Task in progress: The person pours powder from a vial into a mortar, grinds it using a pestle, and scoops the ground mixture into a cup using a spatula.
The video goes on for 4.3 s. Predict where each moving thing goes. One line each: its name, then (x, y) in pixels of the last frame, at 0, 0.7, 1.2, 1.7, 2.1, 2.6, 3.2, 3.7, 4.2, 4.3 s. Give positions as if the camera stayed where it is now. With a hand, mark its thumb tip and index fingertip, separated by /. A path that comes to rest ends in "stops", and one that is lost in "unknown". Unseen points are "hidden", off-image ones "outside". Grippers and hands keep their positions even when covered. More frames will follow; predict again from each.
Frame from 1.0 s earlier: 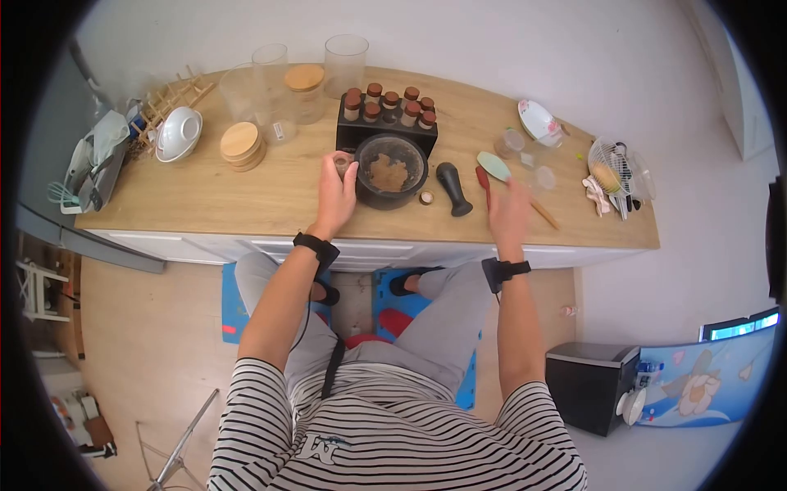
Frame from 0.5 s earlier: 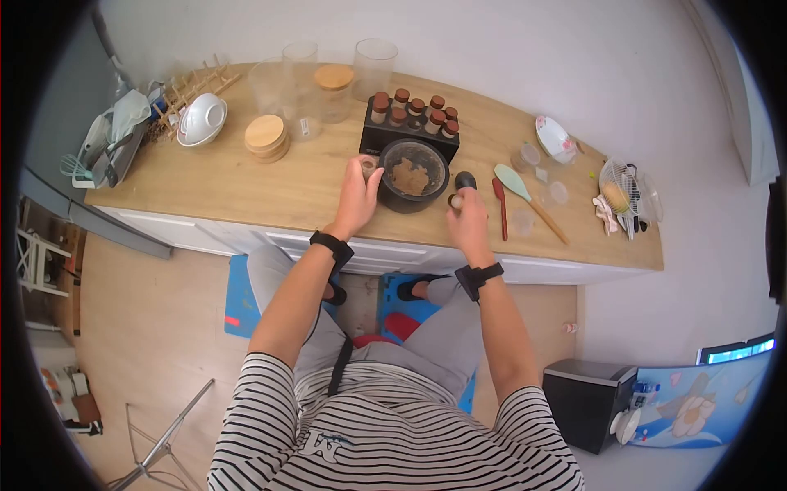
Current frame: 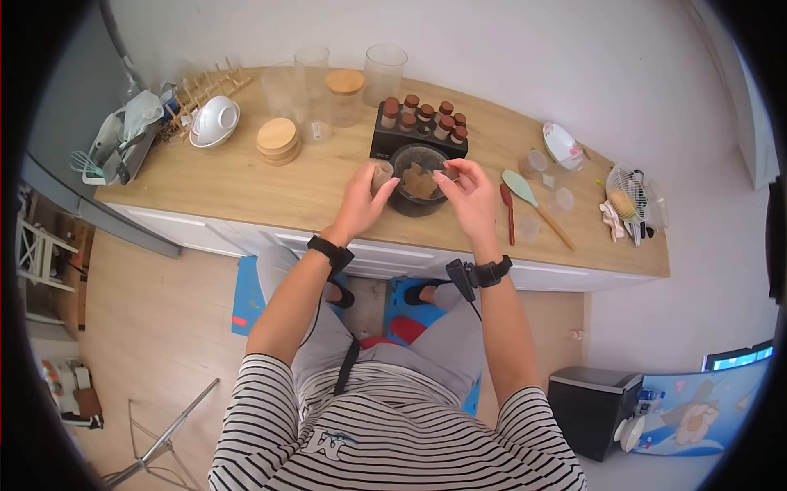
glass spice vial: (381, 176) (396, 191) (398, 197) (402, 206) (407, 203) (398, 196) (394, 200) (393, 201) (447, 134) (459, 122)
brown vial cap: (439, 176) (406, 183) (409, 189) (415, 200) (416, 199) (406, 187) (403, 192) (401, 195) (484, 130) (493, 120)
left hand: (395, 181)/(386, 174) (406, 196)/(402, 186) (394, 174)/(404, 204) (424, 226)/(417, 216) (414, 206)/(412, 193) (419, 199)/(416, 185) (416, 205)/(414, 197) (408, 208)/(412, 194) (419, 161)/(405, 136) (413, 151)/(403, 137)
right hand: (440, 176)/(446, 163) (409, 190)/(404, 168) (415, 199)/(409, 180) (427, 205)/(410, 189) (414, 198)/(422, 199) (422, 175)/(424, 174) (404, 193)/(410, 186) (400, 203)/(410, 194) (471, 129)/(480, 129) (478, 118)/(489, 118)

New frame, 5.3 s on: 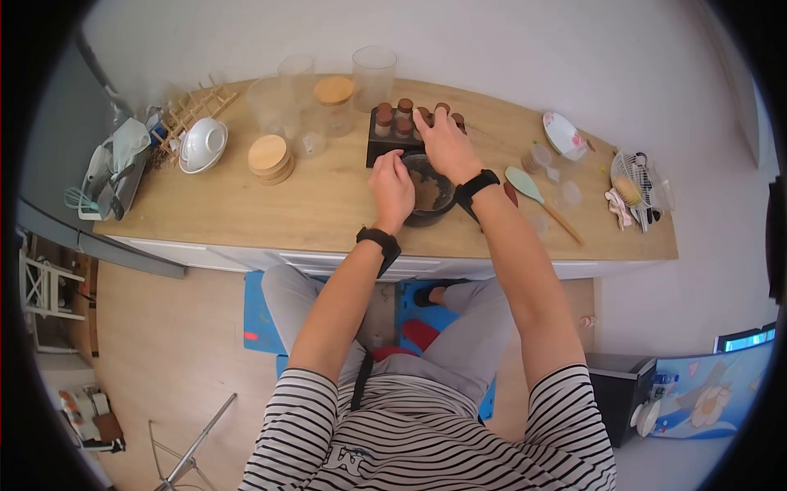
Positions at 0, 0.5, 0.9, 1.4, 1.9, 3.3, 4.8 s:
black pestle: (484, 205) (484, 205) (484, 205) (484, 205) (479, 203) (444, 184) (436, 185)
right hand: (430, 136)/(422, 114) (455, 177)/(456, 172) (455, 177)/(457, 171) (454, 179)/(457, 172) (476, 191)/(482, 184) (458, 194)/(448, 172) (447, 189)/(455, 188)

